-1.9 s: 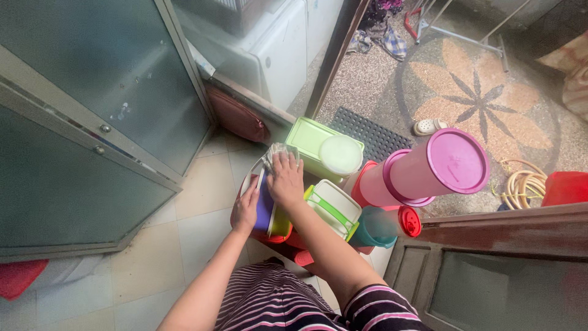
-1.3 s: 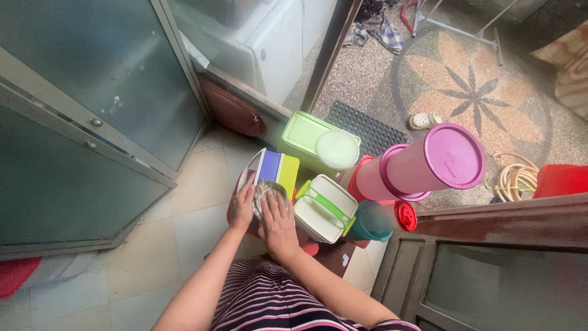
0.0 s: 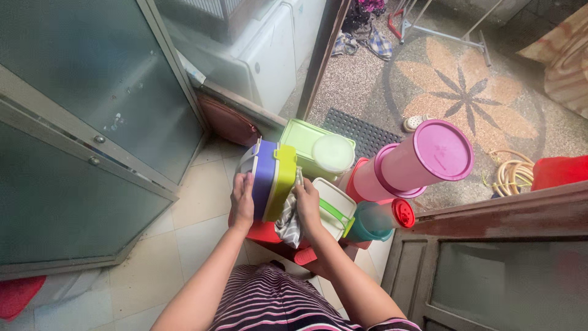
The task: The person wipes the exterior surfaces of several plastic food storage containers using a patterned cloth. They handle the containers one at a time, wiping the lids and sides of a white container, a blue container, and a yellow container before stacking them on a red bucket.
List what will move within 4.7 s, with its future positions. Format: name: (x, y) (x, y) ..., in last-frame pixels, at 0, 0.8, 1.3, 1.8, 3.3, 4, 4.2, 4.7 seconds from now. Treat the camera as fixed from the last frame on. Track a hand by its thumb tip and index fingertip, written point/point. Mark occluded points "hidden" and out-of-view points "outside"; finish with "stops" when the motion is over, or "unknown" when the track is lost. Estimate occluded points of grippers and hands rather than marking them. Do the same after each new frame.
blue and yellow stacked lunch box: (270, 180) (271, 190) (265, 197) (263, 199) (261, 199) (261, 198) (261, 196) (266, 192)
patterned cloth: (290, 216) (298, 192) (283, 184) (268, 167) (269, 155) (267, 171) (267, 181) (271, 216)
left hand: (247, 175)/(252, 182) (257, 194)/(239, 178) (256, 172)/(246, 159) (245, 175)/(250, 165) stops
right hand: (298, 185)/(292, 182) (298, 194)/(305, 173) (279, 213)/(280, 188) (259, 190)/(260, 165) (263, 181)/(264, 157) (259, 198)/(259, 176) (261, 213)/(258, 189) (271, 245)/(262, 221)

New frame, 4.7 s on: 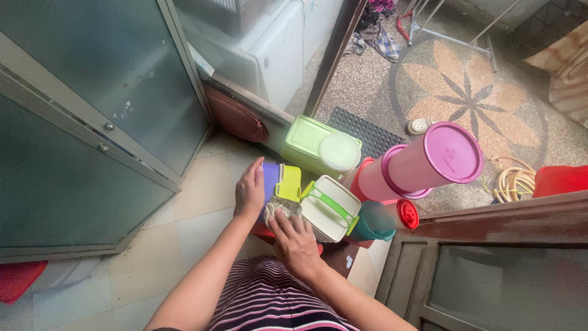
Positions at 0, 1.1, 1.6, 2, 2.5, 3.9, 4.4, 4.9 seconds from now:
patterned cloth: (281, 211) (278, 171) (280, 198) (282, 217) (282, 148) (283, 207) (294, 151) (279, 158)
right hand: (280, 239)/(272, 215) (270, 200)/(266, 178) (272, 228)/(266, 206) (279, 247)/(271, 224) (275, 177)/(275, 152) (281, 240)/(274, 216) (289, 182)/(288, 156) (269, 178)/(269, 163)

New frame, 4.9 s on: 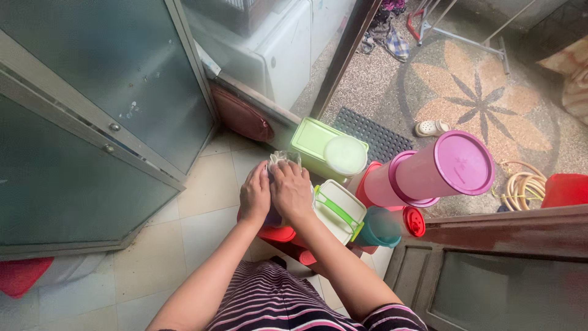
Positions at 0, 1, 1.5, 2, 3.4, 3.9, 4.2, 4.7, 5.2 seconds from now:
blue and yellow stacked lunch box: (275, 196) (281, 188) (279, 196) (277, 193) (269, 192) (256, 198) (251, 201) (252, 200) (256, 198)
patterned cloth: (284, 160) (285, 207) (303, 175) (288, 165) (306, 201) (301, 186) (296, 188) stops
left hand: (263, 172)/(264, 162) (264, 172)/(266, 163) (263, 172)/(265, 163) (264, 172)/(266, 162) (256, 169)/(251, 159) (215, 182)/(216, 173) (211, 185)/(215, 175) (239, 181)/(219, 166) (258, 185)/(243, 165)
right hand: (274, 181)/(273, 165) (282, 239)/(274, 217) (297, 209)/(293, 186) (278, 192)/(278, 170) (302, 230)/(300, 212) (299, 216)/(295, 191) (295, 211)/(290, 193) stops

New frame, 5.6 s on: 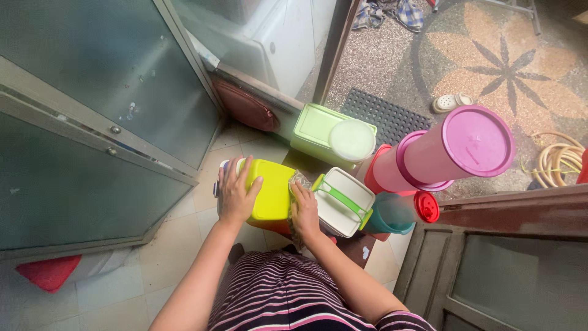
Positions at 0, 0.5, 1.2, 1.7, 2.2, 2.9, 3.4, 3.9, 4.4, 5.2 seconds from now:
patterned cloth: (299, 185) (264, 169) (295, 213) (267, 163) (268, 164) (298, 194) (275, 163) (294, 169) (291, 184) (301, 175)
right hand: (296, 203)/(293, 184) (261, 198)/(259, 175) (302, 192)/(304, 179) (262, 189)/(259, 169) (265, 189)/(265, 169) (300, 187)/(303, 174) (269, 186)/(269, 165) (285, 186)/(291, 168) (294, 180)/(297, 164) (297, 184)/(300, 171)

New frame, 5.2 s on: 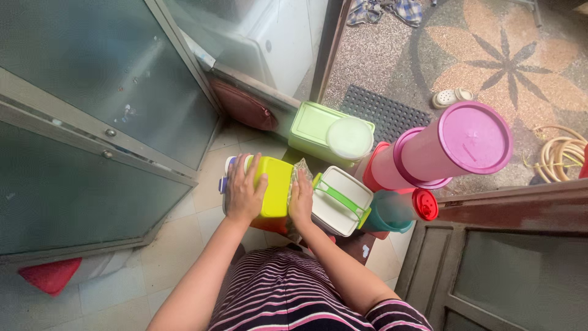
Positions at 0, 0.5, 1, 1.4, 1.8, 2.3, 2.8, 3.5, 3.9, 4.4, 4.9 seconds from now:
patterned cloth: (300, 175) (281, 164) (300, 173) (276, 167) (280, 155) (299, 171) (285, 179) (289, 155) (299, 177) (280, 176) (287, 155)
right hand: (296, 184)/(299, 171) (275, 189)/(275, 169) (296, 181)/(299, 169) (271, 192)/(272, 173) (276, 171)/(276, 155) (297, 177)/(300, 166) (278, 197)/(282, 180) (286, 167)/(287, 154) (295, 188)/(299, 175) (272, 199)/(274, 179) (284, 168)/(286, 153)

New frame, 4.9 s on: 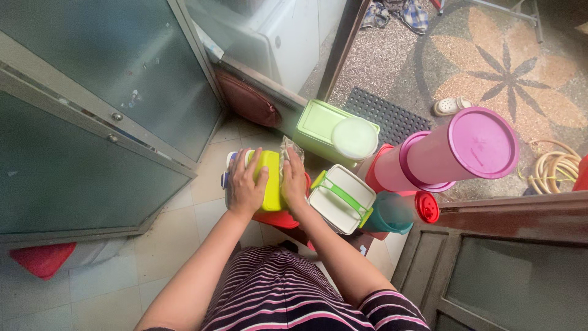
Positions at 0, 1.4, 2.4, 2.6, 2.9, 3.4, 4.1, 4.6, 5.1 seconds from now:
patterned cloth: (290, 151) (278, 150) (295, 155) (292, 153) (288, 151) (298, 167) (279, 156) (293, 153) (300, 163)
right hand: (287, 163)/(289, 149) (274, 166)/(274, 150) (294, 159)/(293, 153) (289, 161)/(290, 151) (284, 160)/(285, 149) (294, 176)/(297, 165) (273, 176)/(274, 158) (292, 160)/(292, 149) (298, 171)/(301, 161)

